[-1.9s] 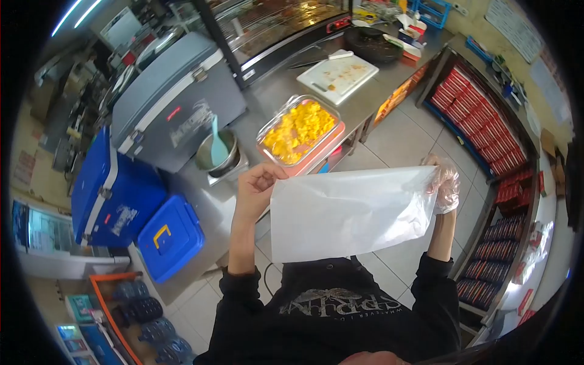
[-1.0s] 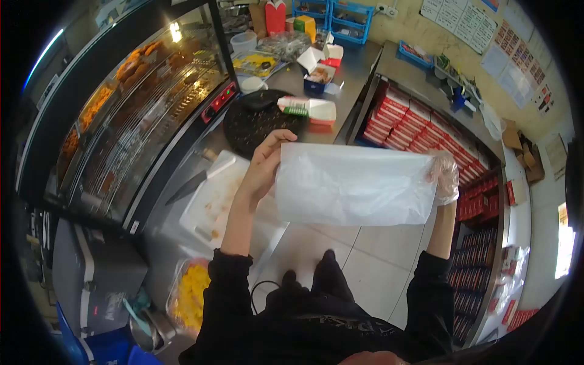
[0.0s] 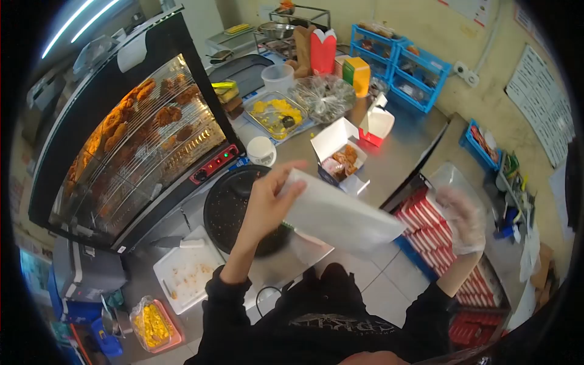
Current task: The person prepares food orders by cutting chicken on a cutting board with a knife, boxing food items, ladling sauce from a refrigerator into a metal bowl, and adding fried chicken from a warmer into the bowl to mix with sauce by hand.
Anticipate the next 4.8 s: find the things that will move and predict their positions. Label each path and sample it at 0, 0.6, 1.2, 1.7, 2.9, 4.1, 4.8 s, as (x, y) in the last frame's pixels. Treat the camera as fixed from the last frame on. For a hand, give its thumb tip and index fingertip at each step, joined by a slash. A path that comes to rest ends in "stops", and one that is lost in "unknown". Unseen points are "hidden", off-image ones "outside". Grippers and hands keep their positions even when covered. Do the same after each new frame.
white translucent plastic bag: (339, 214) (331, 187) (315, 222) (317, 216) (317, 218) hidden hidden
left hand: (306, 182)/(306, 164) (315, 169)/(308, 172) (287, 246)/(288, 253) (318, 229)/(312, 223) (337, 238)/(328, 227) unknown
right hand: (425, 233)/(424, 208) (346, 189)/(347, 186) (323, 182)/(323, 182) (321, 186)/(319, 184) (333, 224)/(331, 220) outside (94, 347)/(94, 345)

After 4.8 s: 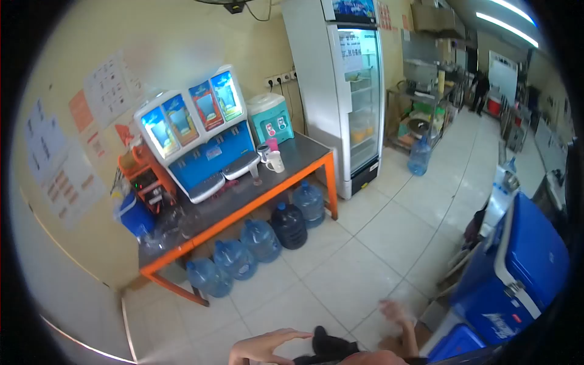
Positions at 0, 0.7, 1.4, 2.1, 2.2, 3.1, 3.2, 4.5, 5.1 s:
glass refrigerator door: (361, 96) (361, 96) (380, 91) (403, 71) (403, 71) (403, 71) (403, 71) hidden hidden
rectangular steel sauce pan with plastic cover: hidden hidden (360, 61) (367, 63) (367, 64) (389, 84) (395, 90) (497, 134) (513, 140)
small black ladle: hidden hidden hidden hidden hidden (397, 90) (402, 92) (499, 155) (515, 166)
left hand: (305, 348)/(319, 342) (309, 123)/(319, 123) (332, 86)/(333, 82) (374, 92)/(374, 93) (373, 91)/(373, 92) (387, 99)/(386, 99) (391, 104)/(390, 104) (487, 146)/(487, 145) (504, 150)/(505, 149)
right hand: (382, 309)/(381, 302) (344, 126)/(347, 124) (376, 107)/(376, 107) (372, 77)/(372, 79) (370, 76)/(369, 78) (401, 88)/(403, 89) (400, 92)/(403, 90) (504, 154)/(505, 158) (518, 166)/(517, 167)

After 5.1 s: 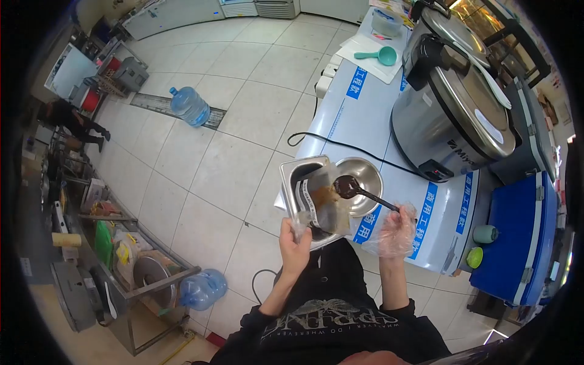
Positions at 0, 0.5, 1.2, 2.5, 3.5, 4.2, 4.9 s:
rectangular steel sauce pan with plastic cover: (312, 202) (300, 172) (321, 189) (329, 183) (302, 190) (338, 220) outside
small black ladle: (370, 195) (362, 198) (380, 203) (367, 199) (361, 200) (386, 179) outside
left hand: (310, 229)/(304, 225) (285, 212)/(281, 206) (304, 218)/(301, 211) (319, 216)/(314, 214) (294, 220)/(290, 215) (335, 238)/(329, 234) outside
right hand: (406, 209)/(408, 211) (369, 221)/(369, 216) (403, 211)/(409, 217) (379, 198)/(387, 200) (373, 219)/(372, 220) (423, 171)/(434, 172) outside

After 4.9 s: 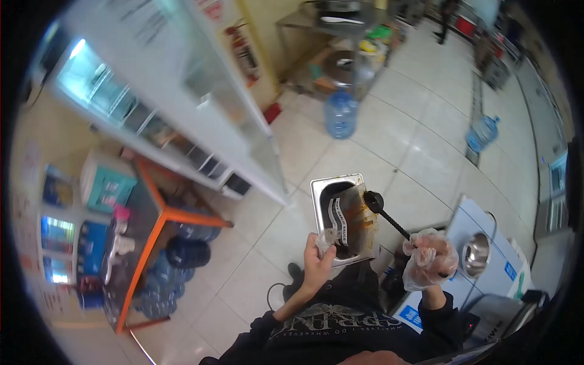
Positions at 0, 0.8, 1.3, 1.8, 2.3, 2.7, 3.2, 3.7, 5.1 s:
glass refrigerator door: (196, 87) (196, 87) (196, 87) (166, 32) (142, 71) hidden hidden hidden hidden
rectangular steel sauce pan with plastic cover: (343, 220) (131, 216) (141, 100) (179, 59) (138, 76) hidden hidden hidden hidden
small black ladle: (394, 224) (141, 201) (170, 83) (187, 43) hidden hidden hidden hidden hidden
round steel mixing bowl: (475, 255) (475, 255) (475, 255) (475, 255) (475, 255) (475, 255) (462, 251) (243, 345) outside
left hand: (335, 246)/(331, 240) (160, 235)/(156, 233) (157, 114)/(157, 108) (178, 60)/(177, 64) (125, 189)/(116, 189) (208, 168)/(205, 154) (321, 206)/(326, 190) (290, 315)/(308, 314) outside
right hand: (416, 257)/(426, 251) (149, 205)/(148, 199) (177, 126)/(182, 115) (209, 94)/(224, 85) (162, 148)/(167, 141) (352, 239)/(353, 232) (451, 272)/(448, 275) (232, 344)/(231, 345) outside

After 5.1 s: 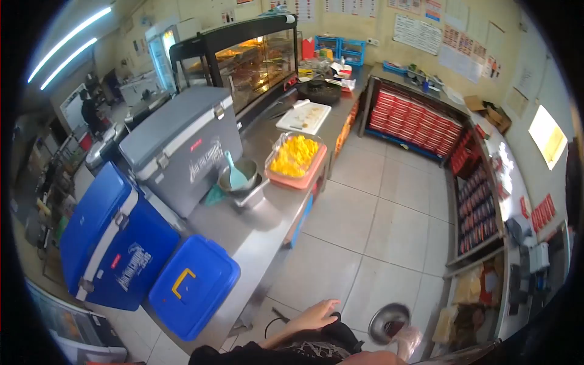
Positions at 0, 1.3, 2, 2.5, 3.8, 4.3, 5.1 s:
round steel mixing bowl: (390, 324) (321, 93) (313, 90) (264, 111) (261, 123) stops
white kitchen scale: hidden (307, 73) (308, 67) (266, 120) (277, 116) stops
steel tray of fried chicken: hidden (211, 67) (211, 67) (211, 67) (211, 67) (221, 75) (227, 72)
left hand: (337, 318)/(340, 302) (328, 105)/(324, 107) (329, 106)/(327, 107) (275, 129)/(269, 133) (274, 125)/(262, 129) (243, 61)/(240, 64) (247, 62)/(247, 64)
right hand: (400, 325)/(407, 328) (304, 77)/(302, 75) (307, 73)/(298, 66) (263, 122)/(260, 120) (249, 63)/(246, 57) (248, 50)/(241, 48) (241, 56)/(234, 54)

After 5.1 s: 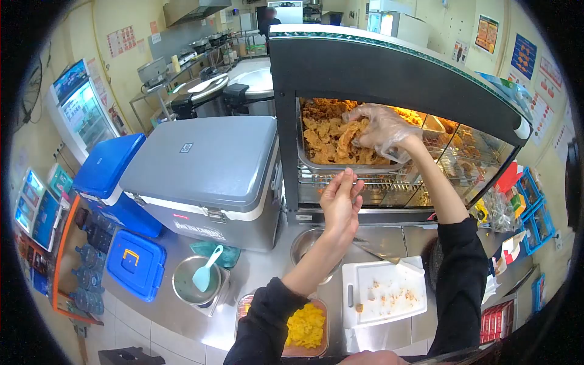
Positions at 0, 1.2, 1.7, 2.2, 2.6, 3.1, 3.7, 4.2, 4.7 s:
steel tray of fried chicken: (345, 137) (342, 135) (340, 136) (338, 126) (339, 127) (341, 140) (342, 137) (342, 139) (340, 133)
handful of fried chicken pieces: (351, 134) (332, 242) (332, 242) (332, 242) (332, 242) hidden hidden hidden hidden
small fried chicken piece: hidden (337, 225) (337, 225) (333, 228) (336, 238) hidden hidden hidden hidden
handful of fried chicken pieces: hidden hidden hidden hidden hidden hidden (366, 128) (369, 129) (390, 136)
left hand: (349, 171)/(348, 172) (344, 159)/(343, 158) (344, 156)/(344, 156) (344, 151)/(343, 151) (345, 150)/(345, 152) (354, 172)/(353, 174) (351, 173)/(350, 176) (354, 173)/(352, 175) (351, 166)/(349, 168)
right hand: (363, 141)/(357, 121) (362, 233)/(360, 230) (341, 230)/(337, 222) (330, 233)/(327, 228) (347, 238)/(346, 230) (378, 150)/(368, 132) (375, 135)/(367, 119) (370, 128)/(378, 117) (388, 144)/(391, 142)

